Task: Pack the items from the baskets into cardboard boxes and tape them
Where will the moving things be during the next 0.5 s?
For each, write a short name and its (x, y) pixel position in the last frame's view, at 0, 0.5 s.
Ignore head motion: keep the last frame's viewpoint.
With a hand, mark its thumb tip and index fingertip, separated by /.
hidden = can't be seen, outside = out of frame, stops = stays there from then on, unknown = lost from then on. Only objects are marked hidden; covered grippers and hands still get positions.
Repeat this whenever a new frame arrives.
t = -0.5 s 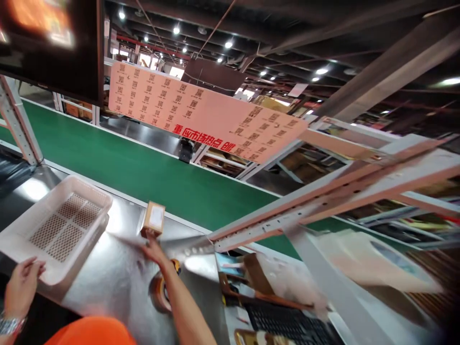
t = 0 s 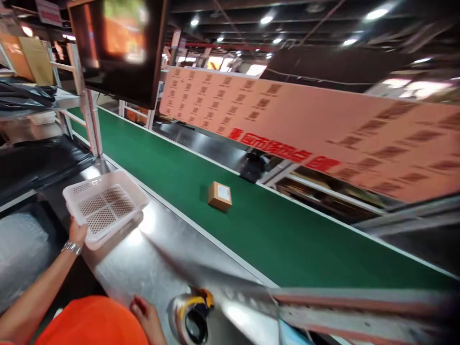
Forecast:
empty white plastic basket: (132, 225) (183, 250)
right hand: (131, 303)/(130, 299) (160, 297)/(160, 276)

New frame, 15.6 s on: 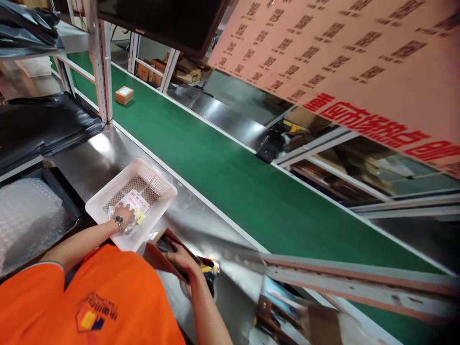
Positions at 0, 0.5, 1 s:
plain brown cardboard box: (165, 254) (168, 256) (181, 267)
bunch of small yellow and clear packets: (134, 216) (133, 198) (194, 256)
dark item packets: (165, 245) (170, 254) hidden
left hand: (128, 226)/(132, 215) (126, 207)/(123, 207) (178, 258)/(179, 255)
right hand: (167, 256)/(160, 241) (180, 255)/(181, 242) (198, 262)/(198, 253)

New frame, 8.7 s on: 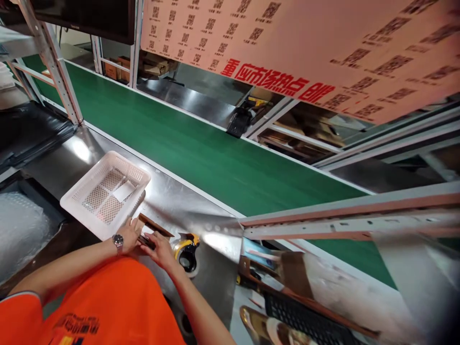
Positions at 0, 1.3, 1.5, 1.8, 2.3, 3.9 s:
yellow tape dispenser: (186, 255) (184, 253) (178, 245) (171, 234) (161, 232) (160, 238)
left hand: (139, 242)/(141, 231) (146, 218)/(146, 216) (148, 218)/(148, 218) (151, 219)/(152, 210) (143, 208)/(142, 200) (147, 205)/(140, 211)
right hand: (142, 246)/(142, 236) (170, 249)/(188, 246) unknown

